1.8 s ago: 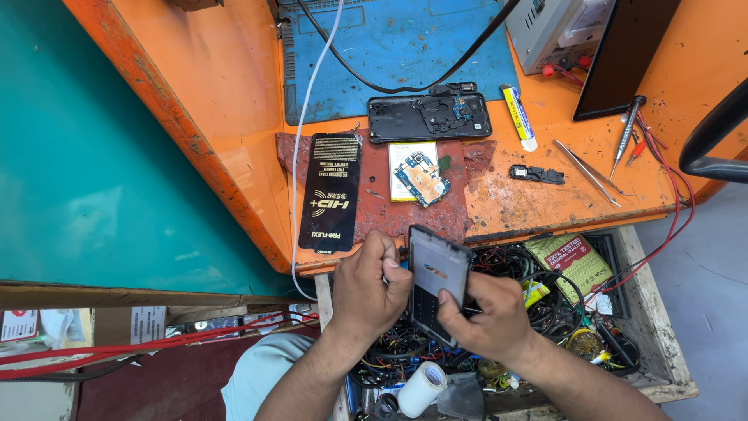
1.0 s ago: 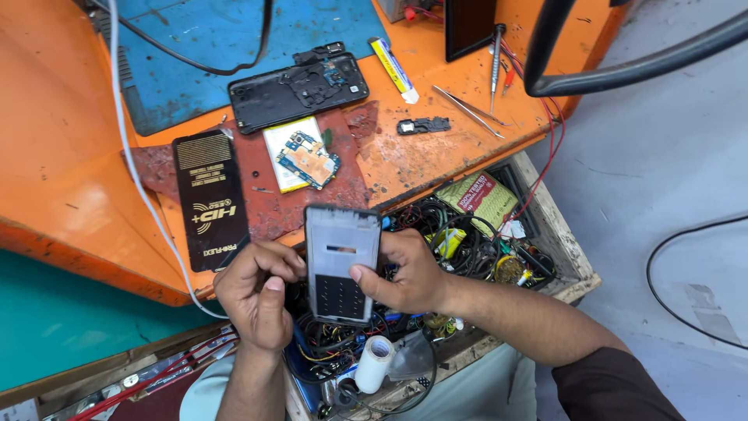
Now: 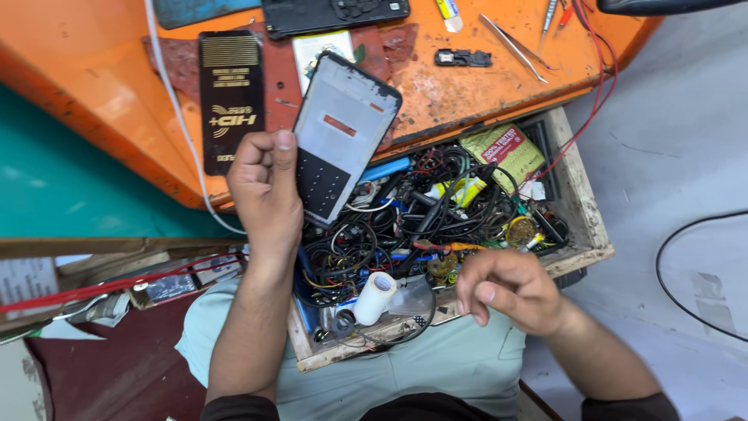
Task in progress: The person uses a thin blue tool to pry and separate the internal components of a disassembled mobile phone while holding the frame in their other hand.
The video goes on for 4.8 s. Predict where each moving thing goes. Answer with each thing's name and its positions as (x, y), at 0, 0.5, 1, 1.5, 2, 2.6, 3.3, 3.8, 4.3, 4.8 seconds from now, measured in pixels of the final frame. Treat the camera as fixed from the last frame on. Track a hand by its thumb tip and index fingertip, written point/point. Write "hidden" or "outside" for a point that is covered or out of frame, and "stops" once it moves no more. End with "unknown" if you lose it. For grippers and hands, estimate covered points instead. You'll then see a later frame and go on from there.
grey phone frame: (339, 138) (327, 139) (330, 129) (334, 124) (343, 127) (345, 128) (345, 132) (353, 140) (353, 144) (347, 138)
thin blue tool: hidden hidden (474, 276) (564, 215) (430, 182) (412, 206) (480, 306) (448, 214) (445, 214) (479, 247)
wooden drawer full of cables: (442, 234) (442, 234) (442, 234) (442, 234) (442, 234) (442, 234) (458, 232) (437, 187) (438, 192) (432, 197)
left hand: (286, 138)/(292, 150) (268, 136)/(288, 144) (281, 139)/(292, 124) (288, 139)/(297, 122) (312, 141)/(303, 113) (311, 141)/(305, 114) (310, 134)/(307, 113) (311, 139)/(317, 127) (314, 139)/(318, 127) (308, 139)/(312, 128)
right hand: (482, 290)/(471, 295) (439, 281)/(435, 261) (490, 292)/(468, 270) (528, 221)/(561, 208) (379, 191)/(377, 178) (361, 199)/(365, 203) (449, 331)/(436, 328) (413, 224)/(410, 228) (410, 238)/(415, 227) (447, 263)/(446, 245)

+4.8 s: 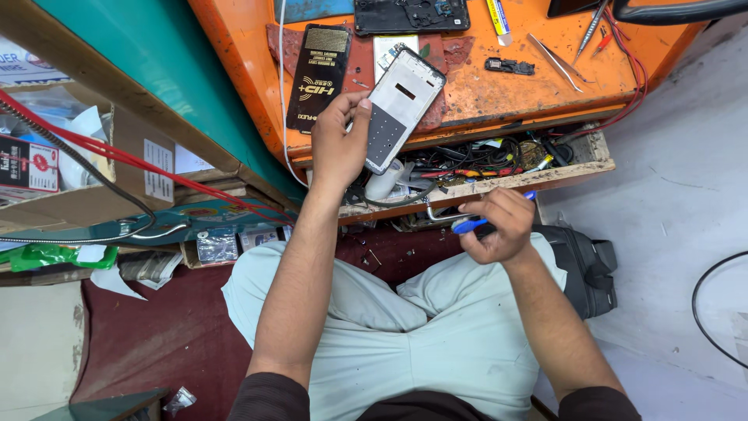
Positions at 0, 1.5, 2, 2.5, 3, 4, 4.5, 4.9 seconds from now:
grey phone frame: (396, 108) (331, 107) (395, 117) (409, 114) stops
thin blue tool: (496, 213) (400, 137) (455, 150) (457, 153) (446, 154) (493, 156) (468, 168) (476, 158)
left hand: (365, 101)/(369, 97) (297, 122)/(297, 96) (355, 120)/(367, 102) (371, 121)/(376, 104) (377, 111)/(376, 101) (382, 115)/(370, 100) (387, 116)/(375, 102) (387, 118)/(376, 104)
right hand: (465, 224)/(467, 208) (352, 139)/(363, 104) (409, 144)/(425, 116) (422, 142)/(433, 114) (416, 150)/(432, 120) (454, 135)/(463, 130) (421, 151)/(433, 149) (429, 142)/(440, 139)

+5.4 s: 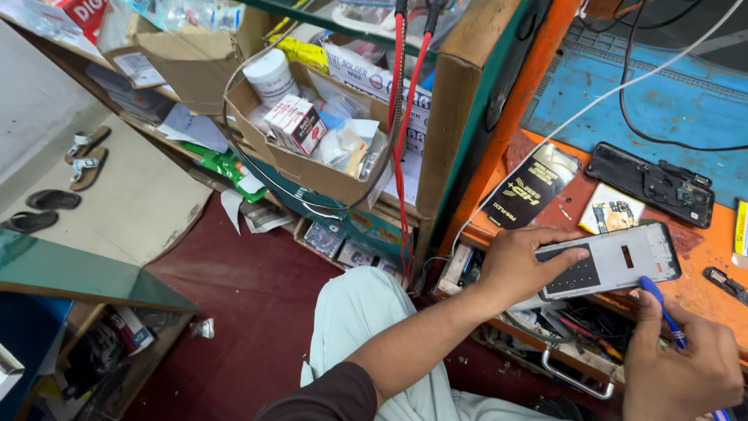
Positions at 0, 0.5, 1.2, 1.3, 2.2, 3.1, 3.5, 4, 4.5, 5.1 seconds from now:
grey phone frame: (605, 261) (609, 262) (621, 265) (620, 262) (614, 261) (625, 271) (626, 272) (621, 274) (625, 278) (625, 279)
thin blue tool: (685, 349) (646, 352) (686, 359) (714, 361) (740, 290) (736, 360) (740, 328) (740, 342) (741, 385) outside
left hand: (582, 255)/(574, 237) (587, 257)/(579, 237) (596, 254)/(590, 236) (594, 252)/(588, 233) (592, 258)/(595, 234) (633, 307)/(627, 237) (622, 309)/(625, 244) (619, 312)/(629, 242) (621, 312)/(627, 244) (618, 304)/(626, 245)
right hand: (641, 315)/(660, 316) (610, 308)/(623, 321) (645, 294)/(660, 310) (660, 287)/(673, 308) (672, 234)/(689, 250) (695, 287)/(697, 287) (697, 253)/(701, 255) (694, 260)/(697, 267) (696, 301)/(701, 307) (706, 311)/(708, 317)

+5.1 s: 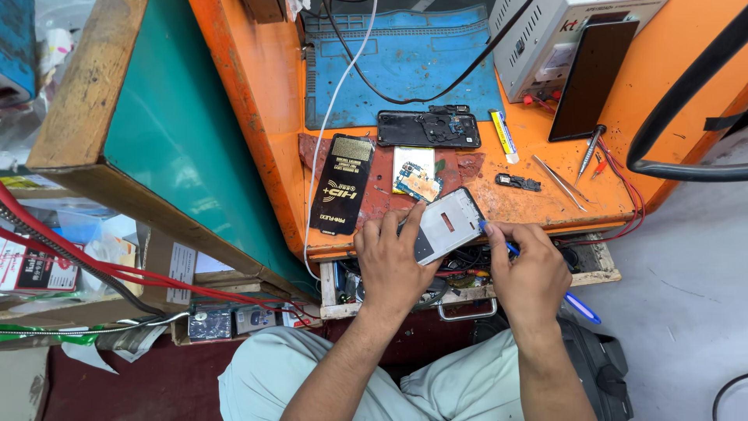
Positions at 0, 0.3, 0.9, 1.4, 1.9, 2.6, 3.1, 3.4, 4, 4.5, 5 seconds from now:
thin blue tool: (539, 271) (519, 234) (522, 240) (521, 231) (527, 234) (516, 233) (515, 231) (524, 206) (492, 204) (513, 203) (535, 213)
left hand: (443, 251)/(420, 204) (439, 252)/(420, 204) (435, 253)/(420, 205) (434, 254)/(420, 204) (434, 254)/(420, 205) (427, 252)/(418, 205) (425, 252)/(418, 205) (428, 255)/(420, 206) (420, 272)/(426, 213) (418, 274)/(425, 213) (423, 270)/(427, 213)
right hand: (490, 225)/(494, 226) (474, 190)/(480, 196) (474, 200)/(482, 205) (470, 189)/(478, 195) (474, 194)/(481, 200) (466, 195)/(475, 199) (468, 190)/(474, 194) (469, 196)/(475, 191) (442, 227)/(447, 217) (452, 220)/(463, 213) (471, 219)/(477, 212)

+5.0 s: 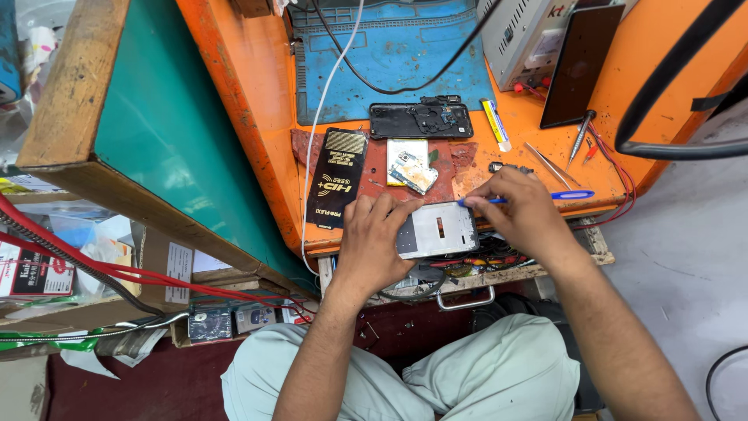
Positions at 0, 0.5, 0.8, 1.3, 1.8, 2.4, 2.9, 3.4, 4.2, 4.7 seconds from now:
grey phone frame: (425, 230) (424, 228) (419, 230) (426, 231) (423, 228) (422, 230) (414, 235) (409, 242) (420, 233) (416, 237)
thin blue tool: (526, 199) (523, 198) (465, 196) (512, 198) (492, 194) (511, 197) (483, 199) (467, 196) (510, 190) (466, 187)
left hand: (417, 259)/(420, 202) (412, 254)/(405, 180) (417, 252)/(406, 183) (409, 256)/(405, 176) (409, 254)/(398, 173) (400, 253)/(401, 177) (409, 261)/(401, 178) (397, 257)/(402, 177) stops
right hand: (463, 207)/(469, 200) (462, 201)/(471, 195) (410, 211)/(417, 199) (456, 202)/(463, 195) (431, 208)/(443, 199) (442, 203)/(455, 197) (418, 214)/(429, 205) (404, 215)/(407, 200) (441, 206)/(454, 197) (405, 216)/(410, 204)

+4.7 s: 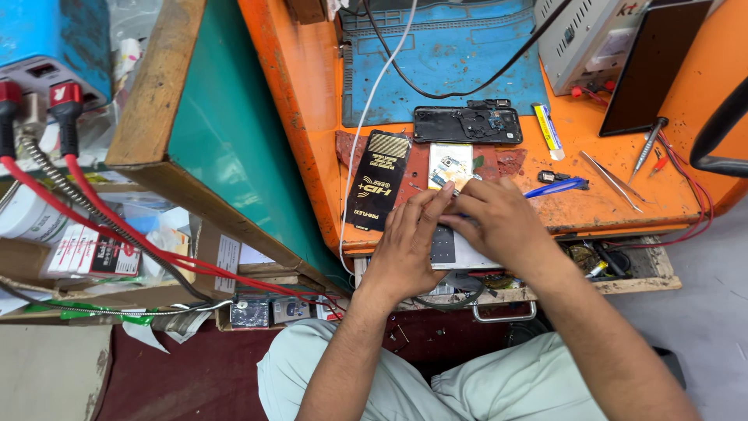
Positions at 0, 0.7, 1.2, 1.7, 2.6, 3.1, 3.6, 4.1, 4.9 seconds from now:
thin blue tool: (517, 199) (544, 202) (511, 197) (533, 204) (505, 204) (509, 204) (562, 207) (565, 199) (506, 206)
right hand: (448, 224)/(454, 212) (470, 223)/(485, 213) (445, 219)/(446, 200) (461, 221)/(471, 210) (445, 225)/(445, 203) (449, 222)/(458, 210) (488, 221)/(502, 213) (487, 218)/(499, 209) (445, 222)/(451, 209)

